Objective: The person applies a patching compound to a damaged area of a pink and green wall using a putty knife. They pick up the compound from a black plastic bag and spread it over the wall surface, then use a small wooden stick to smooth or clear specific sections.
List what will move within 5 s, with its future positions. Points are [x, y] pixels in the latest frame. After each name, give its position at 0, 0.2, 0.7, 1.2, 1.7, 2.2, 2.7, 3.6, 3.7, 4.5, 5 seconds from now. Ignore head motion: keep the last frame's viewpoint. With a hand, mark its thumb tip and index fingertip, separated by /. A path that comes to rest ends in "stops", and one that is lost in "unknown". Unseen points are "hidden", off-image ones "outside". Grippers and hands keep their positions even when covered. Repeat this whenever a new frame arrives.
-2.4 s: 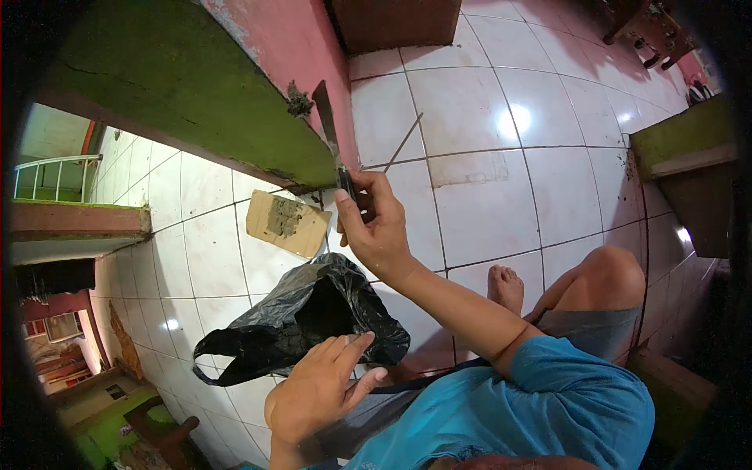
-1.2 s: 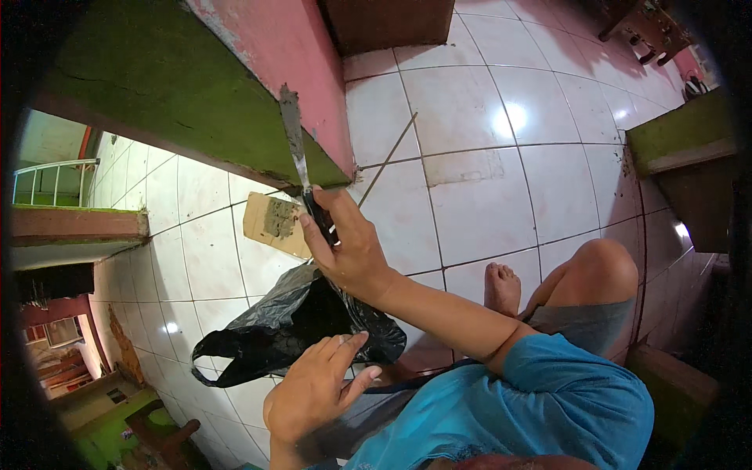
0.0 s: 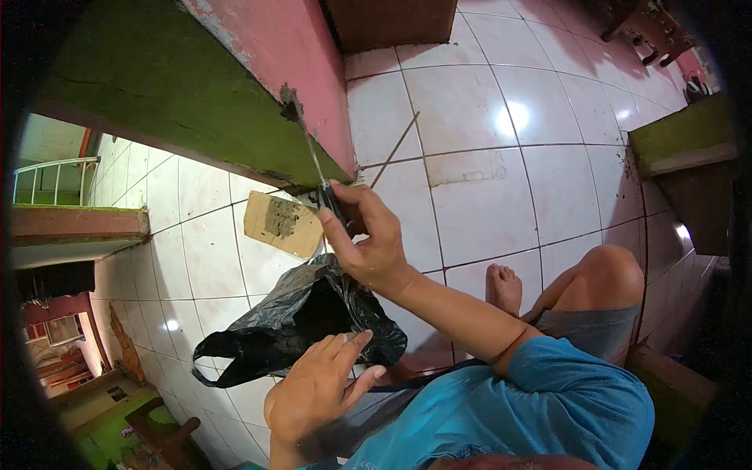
putty knife with black handle: [318, 170] [328, 149] [319, 155] [316, 157] [307, 151] [327, 121] [388, 90] [360, 76] [366, 86] [345, 61] [350, 81]
right hand: [324, 216]/[334, 190] [332, 200]/[340, 179] [326, 202]/[336, 180] [318, 202]/[329, 181] [306, 197]/[318, 177] [327, 178]/[339, 155] [420, 111]/[413, 82] [405, 76]/[388, 56] [411, 77]/[393, 60] [400, 56]/[376, 36] [397, 61]/[378, 56]

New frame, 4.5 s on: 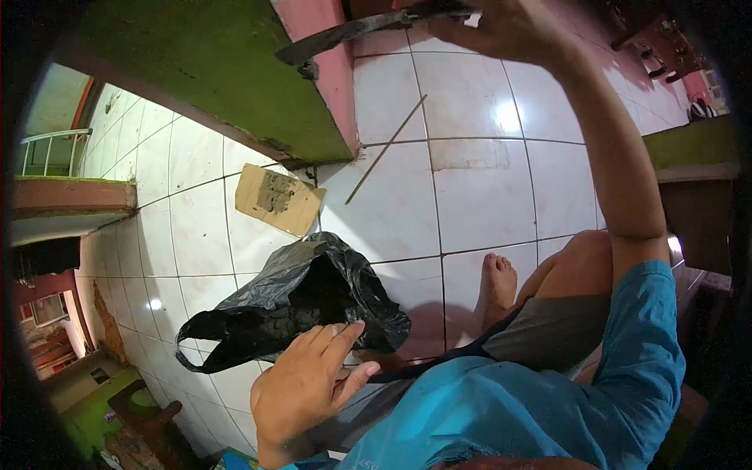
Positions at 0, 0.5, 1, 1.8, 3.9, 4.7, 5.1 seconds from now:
putty knife with black handle: [374, 23] [374, 46] [357, 26] [321, 26] [322, 287] [375, 119] [376, 41]
left hand: [377, 369]/[357, 325] [374, 366]/[357, 323] [370, 358]/[352, 317] [365, 359]/[353, 317] [411, 383]/[391, 363] [393, 380]/[373, 336] [393, 363]/[373, 323]
right hand: [431, 25]/[410, 3] [425, 32]/[406, 25] [408, 0]/outside outside [366, 265]/[343, 261] [410, 112]/[398, 100] [426, 28]/[431, 26]

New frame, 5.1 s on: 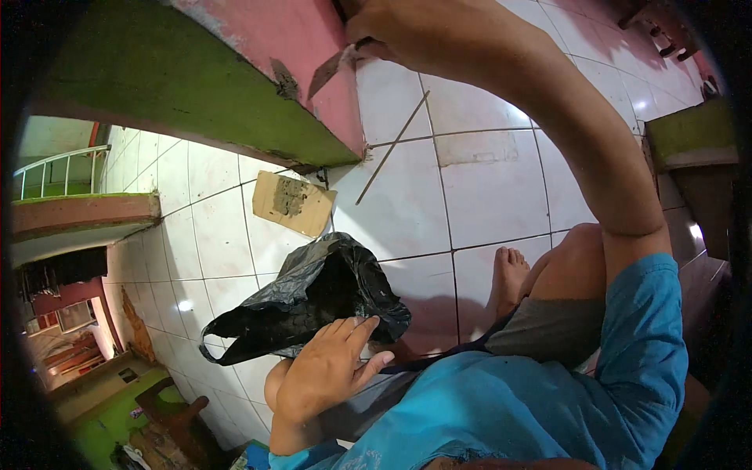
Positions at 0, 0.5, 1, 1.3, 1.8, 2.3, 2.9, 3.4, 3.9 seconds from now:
putty knife with black handle: [345, 55] [318, 32] [351, 38] [384, 67] [372, 86] [355, 48] [355, 51] [359, 57] [366, 83]
left hand: [390, 358]/[373, 319] [387, 351]/[374, 314] [383, 352]/[368, 313] [388, 358]/[370, 317] [379, 369]/[362, 325] [380, 368]/[362, 322] [380, 362]/[364, 321] stops
right hand: [391, 34]/[397, 31] [388, 9]/[395, 7] [392, 15]/[423, 12] [437, 71]/[453, 67] [406, 86]/[406, 75] [390, 51]/[395, 40] [393, 59]/[395, 46] [397, 64]/[392, 49] [402, 83]/[387, 66]

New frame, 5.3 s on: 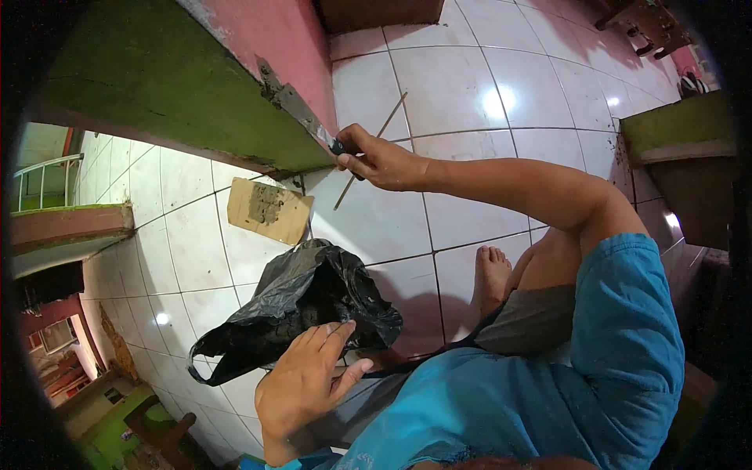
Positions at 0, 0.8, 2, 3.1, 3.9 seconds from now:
putty knife with black handle: [317, 129] [333, 131] [373, 93] [384, 82] [385, 92]
left hand: [371, 366]/[347, 324] [377, 369]/[353, 326] [318, 308]/[311, 302] [312, 340]/[305, 333] [296, 342]/[288, 350]
right hand: [339, 160]/[339, 148] [354, 162]/[358, 147] [394, 103]/[405, 91] [401, 98]/[414, 81] [404, 106]/[418, 89]

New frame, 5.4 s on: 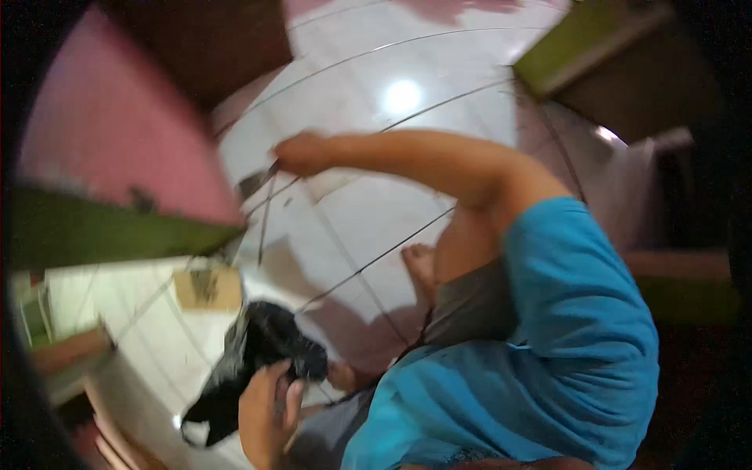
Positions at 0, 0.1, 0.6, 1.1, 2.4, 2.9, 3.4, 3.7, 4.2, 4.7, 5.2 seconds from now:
putty knife with black handle: [266, 175] [273, 164] [326, 185] [310, 190] [282, 211] [282, 197] [284, 197] [286, 191] [292, 183] [242, 115] [196, 143]
thin wooden stick: [266, 215] [266, 215] [266, 215] [266, 215] [280, 213] stops
left hand: [304, 384]/[289, 362] [309, 384]/[293, 362] [325, 397]/[301, 370] [323, 401]/[298, 373] [322, 406]/[293, 373] [317, 404]/[289, 372] [312, 395]/[286, 365] [317, 395]/[293, 368] [341, 409]/[318, 381] [329, 409]/[301, 379] [332, 400]/[303, 372]
right hand: [285, 170]/[289, 161] [291, 159]/[295, 147] [334, 180]/[337, 170] [325, 185]/[324, 175] [295, 209]/[301, 200] [294, 194]/[294, 182] [293, 196]/[294, 188] [296, 190]/[295, 182] [307, 179]/[304, 171] [258, 108]/[261, 94] [209, 125]/[210, 104]

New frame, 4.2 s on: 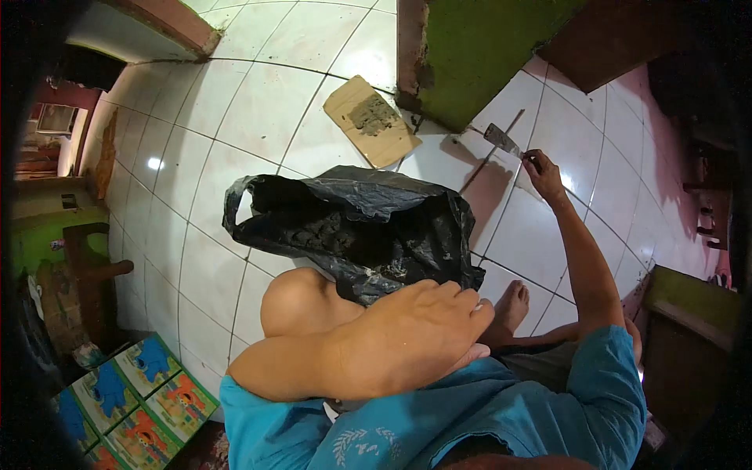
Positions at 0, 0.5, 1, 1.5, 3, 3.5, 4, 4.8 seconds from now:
putty knife with black handle: [512, 148] [583, 91] [592, 77] [584, 52] [575, 32] [596, 37] [595, 36] [581, 58]
left hand: [483, 354]/[481, 312] [462, 345]/[464, 293] [460, 337]/[460, 288] [457, 337]/[461, 287] [454, 339]/[451, 291] [445, 332]/[448, 284] [445, 327]/[444, 282] [448, 322]/[447, 277]
right hand: [525, 160]/[528, 153] [599, 107]/[602, 101] [616, 90]/[618, 80] [616, 63]/[622, 58] [623, 64]/[637, 53] [647, 105]/[655, 94] [644, 106]/[650, 95] [626, 91]/[630, 79]

